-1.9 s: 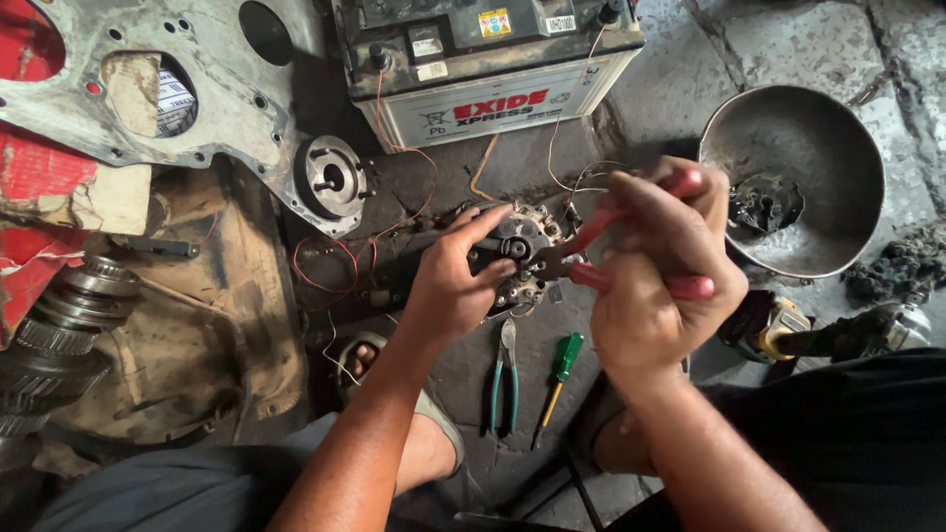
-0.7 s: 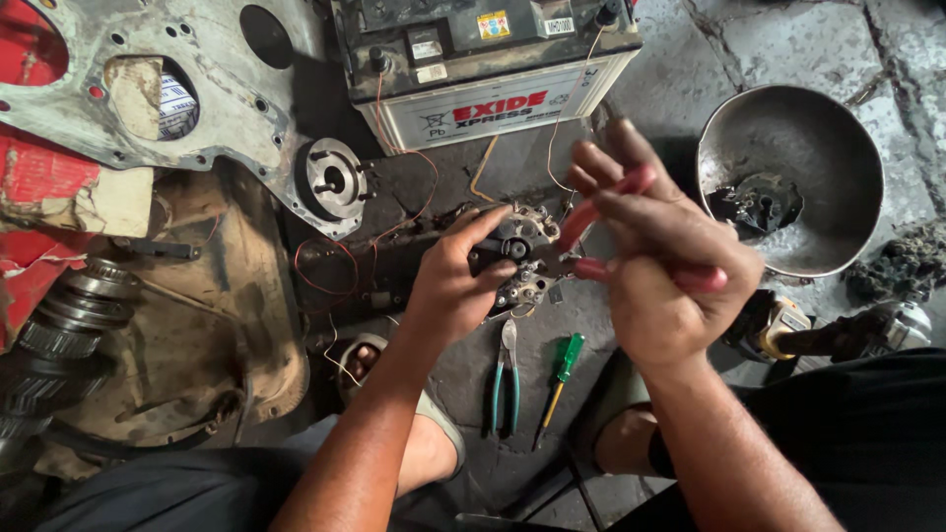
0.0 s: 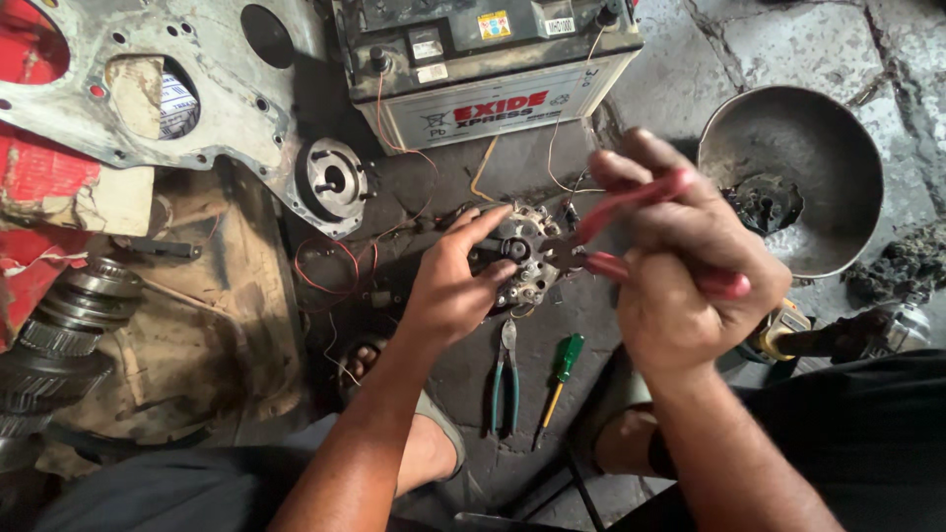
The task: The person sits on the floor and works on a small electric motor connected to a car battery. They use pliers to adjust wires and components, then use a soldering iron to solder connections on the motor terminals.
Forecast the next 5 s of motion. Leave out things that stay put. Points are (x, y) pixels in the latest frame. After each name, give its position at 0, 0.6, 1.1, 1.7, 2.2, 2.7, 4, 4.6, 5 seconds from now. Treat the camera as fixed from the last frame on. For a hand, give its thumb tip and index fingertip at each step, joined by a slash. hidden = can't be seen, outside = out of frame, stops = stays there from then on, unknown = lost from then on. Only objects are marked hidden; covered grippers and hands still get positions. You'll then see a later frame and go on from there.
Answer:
red-handled pliers: (603, 241) (585, 245) (602, 241) (581, 248) (583, 241) (601, 253) (598, 250) (590, 244) (601, 246)
right hand: (653, 244)/(638, 210) (628, 255)/(598, 221) (656, 252)/(636, 210) (620, 254)/(593, 232) (628, 246)/(595, 202) (653, 248)/(642, 177) (647, 242)/(638, 205) (627, 247)/(608, 215) (646, 245)/(631, 212)

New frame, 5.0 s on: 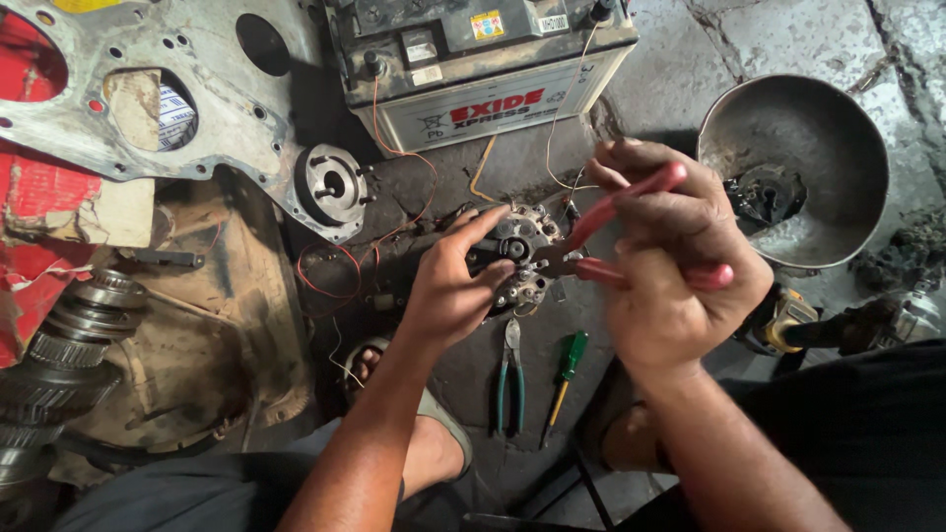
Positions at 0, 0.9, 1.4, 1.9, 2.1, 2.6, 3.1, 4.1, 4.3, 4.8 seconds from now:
red-handled pliers: (597, 244) (582, 245) (590, 247) (587, 251) (580, 250) (577, 248) (577, 247) (567, 250) (574, 254) (574, 248)
left hand: (513, 266)/(504, 207) (510, 265)/(503, 207) (518, 275)/(526, 224) (549, 293)/(543, 237) (551, 287)/(539, 237) (541, 291)/(526, 240) (536, 290)/(533, 237) (533, 291)/(526, 240) (532, 290)/(528, 242) (542, 288)/(527, 247)
right hand: (642, 242)/(625, 210) (613, 245)/(599, 199) (642, 241)/(620, 237) (628, 267)/(605, 231) (622, 261)/(601, 233) (601, 257)/(577, 225) (613, 252)/(585, 216) (597, 264)/(575, 208) (592, 259)/(579, 209) (605, 247)/(583, 215)

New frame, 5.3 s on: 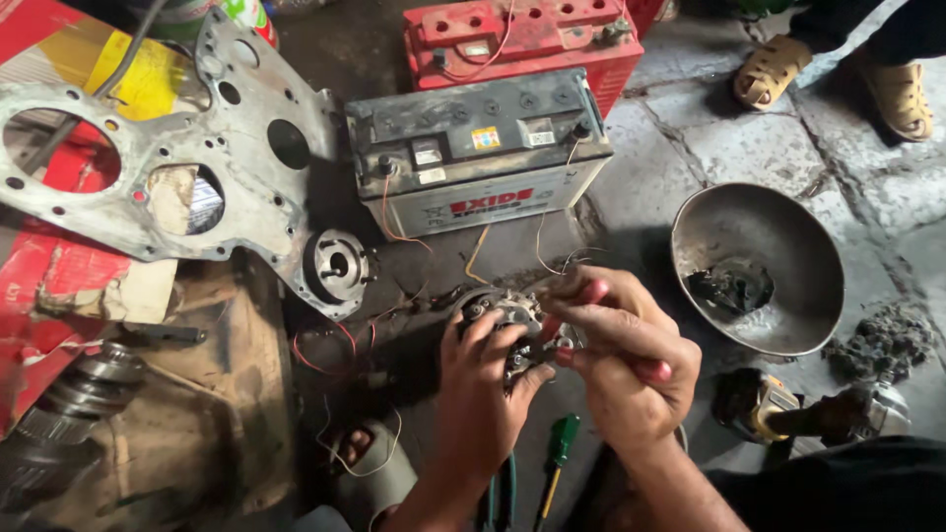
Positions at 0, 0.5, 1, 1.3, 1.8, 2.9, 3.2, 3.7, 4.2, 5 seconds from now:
left hand: (546, 373)/(518, 329) (552, 372)/(523, 332) (552, 373)/(534, 340) (555, 373)/(522, 333) stops
right hand: (580, 351)/(565, 305) (594, 341)/(581, 302) (594, 352)/(590, 294) (596, 347)/(588, 310) (589, 357)/(572, 315) (593, 353)/(566, 321) (584, 333)/(567, 321) (598, 343)/(575, 320) (597, 350)/(587, 307) (603, 339)/(590, 309)

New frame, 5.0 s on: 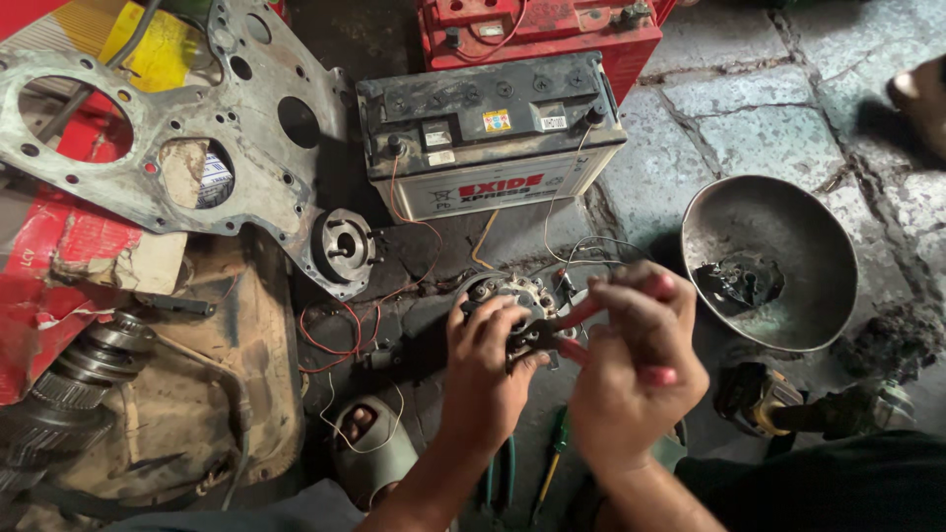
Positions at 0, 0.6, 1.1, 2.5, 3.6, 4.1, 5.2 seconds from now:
red-handled pliers: (581, 330) (569, 319) (578, 312) (599, 316) (688, 314) (607, 386) (607, 389)
small black motor component: hidden hidden hidden (565, 322) (615, 351) (645, 362) (645, 362)
left hand: (548, 358)/(527, 314) (553, 354)/(529, 313) (543, 372)/(532, 317) (534, 368)/(491, 287) (512, 374)/(477, 283) (476, 363)/(467, 278) (398, 318)/(393, 280)
right hand: (609, 322)/(597, 292) (591, 339)/(568, 309) (585, 333)/(570, 336) (569, 335)/(567, 274) (679, 281)/(675, 283) (584, 384)/(585, 390) (576, 398)/(578, 395)

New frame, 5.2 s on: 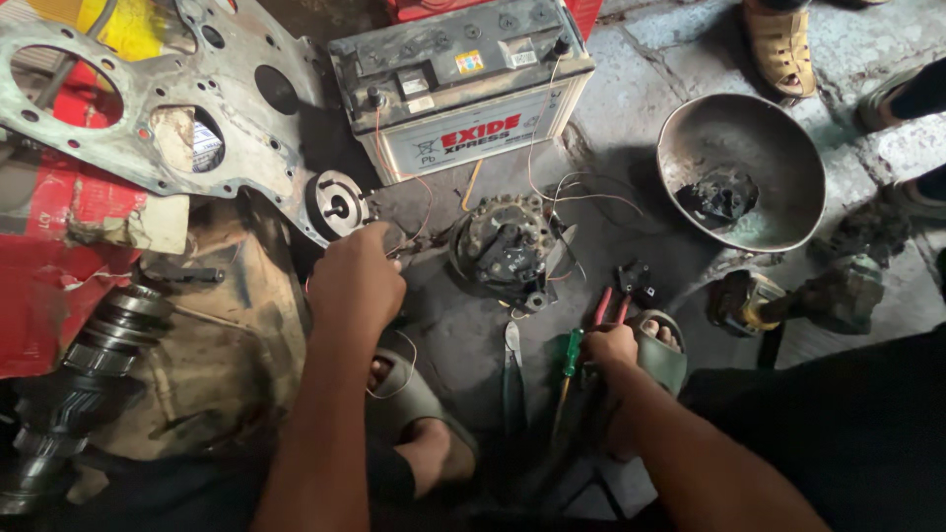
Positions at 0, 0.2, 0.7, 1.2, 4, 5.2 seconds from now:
red-handled pliers: (608, 315) (608, 315) (602, 336) stops
left hand: (402, 264)/(391, 230) (404, 267)/(389, 236) (494, 271)/(478, 224) (521, 281)/(507, 221) (507, 236)/(491, 224) (507, 270)/(486, 250)
right hand: (580, 332)/(581, 330) (579, 334)/(583, 325) (564, 244)/(565, 241) (531, 247)/(529, 218) (727, 386)/(723, 378) (623, 231)/(648, 243)

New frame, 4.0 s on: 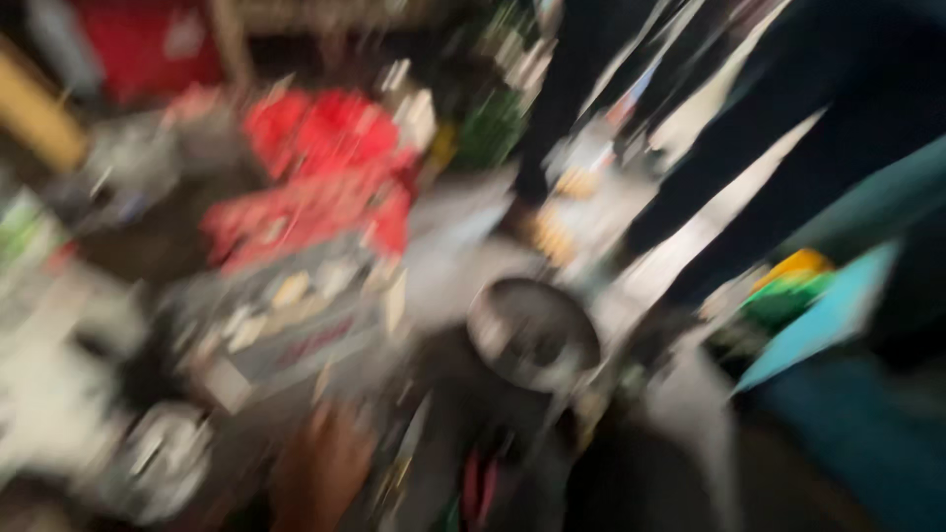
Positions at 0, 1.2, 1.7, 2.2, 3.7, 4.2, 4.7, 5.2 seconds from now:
thin white battery wire: (372, 373) (372, 373) (372, 373) (372, 373) (342, 316) (332, 325) (343, 341) (347, 344)
left hand: (361, 433)/(344, 425) (359, 471)/(334, 457) (366, 470)/(345, 458) (369, 478)/(350, 465) (346, 367)/(304, 334) (344, 405)/(343, 401) (341, 413)/(339, 414) (324, 421)/(319, 430)
right hand: (612, 521)/(609, 514) (482, 392)/(508, 397) (464, 366)/(477, 362) (393, 418)/(384, 397) (430, 412)/(413, 402) (408, 426)/(399, 402) (415, 441)/(412, 427) (390, 437)/(379, 404)

